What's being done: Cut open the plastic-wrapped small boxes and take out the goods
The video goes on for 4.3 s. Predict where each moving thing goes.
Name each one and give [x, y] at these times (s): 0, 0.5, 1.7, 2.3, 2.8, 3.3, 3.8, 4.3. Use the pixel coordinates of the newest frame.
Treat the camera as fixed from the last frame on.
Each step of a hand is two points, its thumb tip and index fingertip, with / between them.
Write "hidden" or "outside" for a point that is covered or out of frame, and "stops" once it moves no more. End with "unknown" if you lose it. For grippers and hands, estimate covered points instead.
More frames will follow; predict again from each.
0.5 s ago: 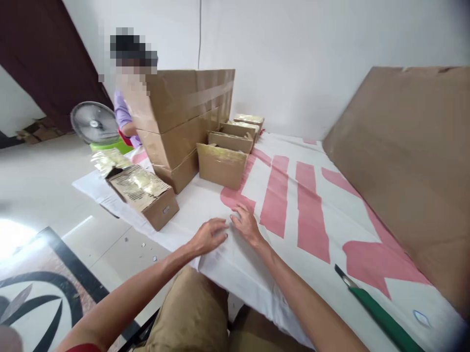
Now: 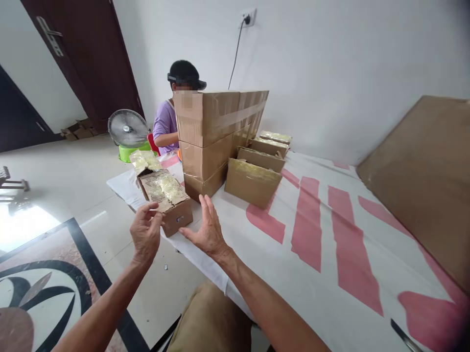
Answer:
small taped box with corrugated flaps: [166, 198] [182, 204] [254, 241] [264, 250] [274, 258] [294, 291] [291, 292] [303, 295]
small box wrapped in yellowish plastic: [145, 163] [145, 163] [155, 180] [171, 190] [173, 193] [186, 201] stops
green utility knife: [408, 340] [408, 340] [408, 340] [408, 340] [408, 340] [408, 340] outside outside
right hand: [180, 230]/[199, 194] [185, 229]/[197, 196] [281, 284]/[303, 239] [314, 302]/[321, 245] [324, 307]/[328, 250] outside/[366, 294] outside outside

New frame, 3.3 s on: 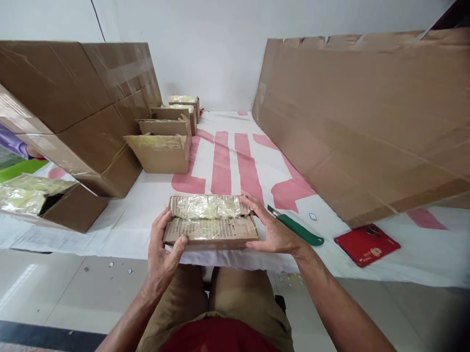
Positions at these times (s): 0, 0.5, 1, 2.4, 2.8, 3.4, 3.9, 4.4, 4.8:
green utility knife: [297, 227] [290, 223] [298, 212] [213, 221] [209, 221] [203, 222] [240, 219] [277, 218] [272, 223]
left hand: [183, 233]/[169, 210] [174, 227]/[168, 212] [185, 223]/[184, 205] [181, 228]/[185, 205] [181, 228]/[184, 205] [179, 229]/[181, 205] [182, 228]/[184, 205] [182, 227]/[183, 205] [183, 224]/[174, 201]
right hand: [245, 240]/[238, 197] [287, 226]/[282, 215] [300, 217]/[292, 210] [224, 223]/[216, 218] [223, 224]/[215, 220] [223, 225]/[217, 224] [256, 221]/[247, 222] [292, 221]/[278, 219] [275, 222]/[271, 217]

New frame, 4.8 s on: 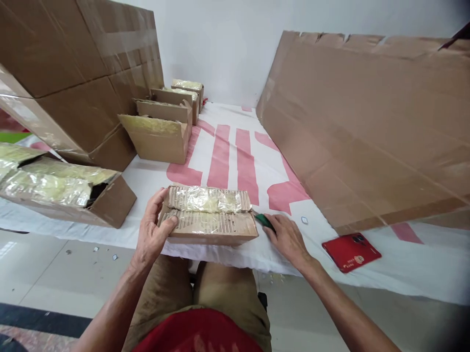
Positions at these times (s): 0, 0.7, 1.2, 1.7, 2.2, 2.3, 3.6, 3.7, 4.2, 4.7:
small taped box with corrugated flaps: [209, 214] [211, 212] [210, 214] [209, 215] [212, 211] [211, 210] [211, 208] [211, 207] [215, 201] [215, 201]
green utility knife: [265, 222] [274, 230] stops
yellow snack carton: hidden hidden hidden [208, 210] [208, 210] [208, 210] [205, 201] [207, 201] [259, 165] [206, 173]
left hand: [175, 215]/[167, 190] [174, 215]/[164, 191] [169, 215]/[173, 212] [168, 216]/[179, 199] [178, 222]/[178, 206] [176, 223]/[176, 213] [167, 227]/[175, 214] [165, 222]/[175, 212] [176, 206]/[171, 174] [165, 196]/[162, 170]
right hand: [269, 221]/[265, 215] [242, 200]/[233, 191] [242, 205]/[234, 194] [244, 209]/[235, 189] [232, 186]/[231, 187] [230, 191]/[236, 199] [222, 211]/[207, 195] [224, 206]/[210, 188] [284, 174]/[289, 130] [272, 190]/[260, 122]

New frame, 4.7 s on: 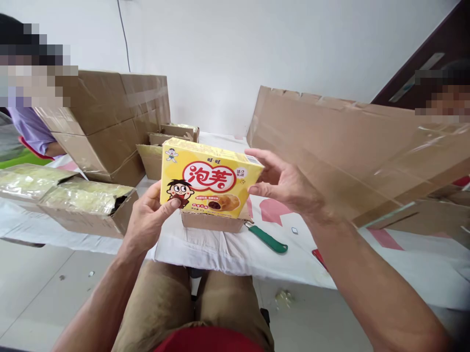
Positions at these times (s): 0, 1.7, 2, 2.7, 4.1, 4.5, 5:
small taped box with corrugated flaps: [211, 221] [211, 221] [211, 221] [213, 201] [157, 178] [162, 167] [165, 162]
yellow snack carton: [209, 180] [161, 174] [162, 174] [161, 174] hidden hidden hidden
right hand: [246, 187]/[240, 151] [177, 177]/[177, 168] [182, 168]/[178, 161] [229, 214]/[230, 188] [179, 204]/[183, 187] [182, 203]/[183, 190] [184, 202]/[183, 190]

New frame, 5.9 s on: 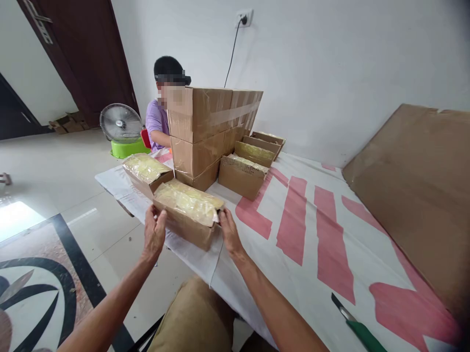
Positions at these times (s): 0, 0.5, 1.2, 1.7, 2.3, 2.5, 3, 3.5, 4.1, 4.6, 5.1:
small box wrapped in yellowish plastic: [188, 210] [289, 265] [278, 264] [286, 268] [283, 269] [282, 267] [282, 266] [281, 265] [289, 270] [290, 281] [285, 268]
green utility knife: [360, 330] [360, 330] outside outside [291, 249] [292, 251] [314, 264] [347, 298] [394, 346] outside outside
left hand: [163, 210]/[159, 202] [222, 247]/[220, 234] [234, 254]/[225, 231] [252, 247]/[256, 235] [251, 252]/[257, 229] [249, 252]/[256, 229] [250, 252]/[255, 230] [247, 251]/[252, 229] [253, 262]/[243, 239] [251, 275]/[240, 267] [251, 273]/[242, 274]
right hand: [221, 211]/[216, 203] [355, 287]/[326, 268] [359, 325]/[346, 308] outside [295, 252]/[293, 260] [300, 256]/[305, 265] [318, 268]/[321, 272] unknown

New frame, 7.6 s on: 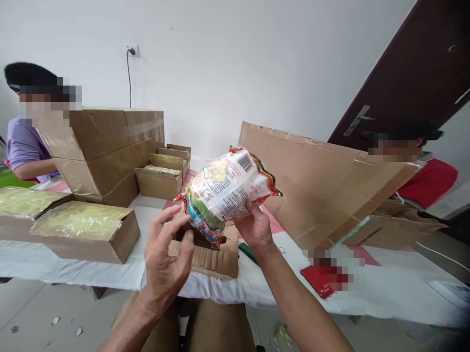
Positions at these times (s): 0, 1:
red and white snack bag: [226, 191] [224, 213]
left hand: [187, 229]/[192, 214] [170, 227]/[174, 230]
right hand: [245, 197]/[239, 190] [246, 215]/[241, 207]

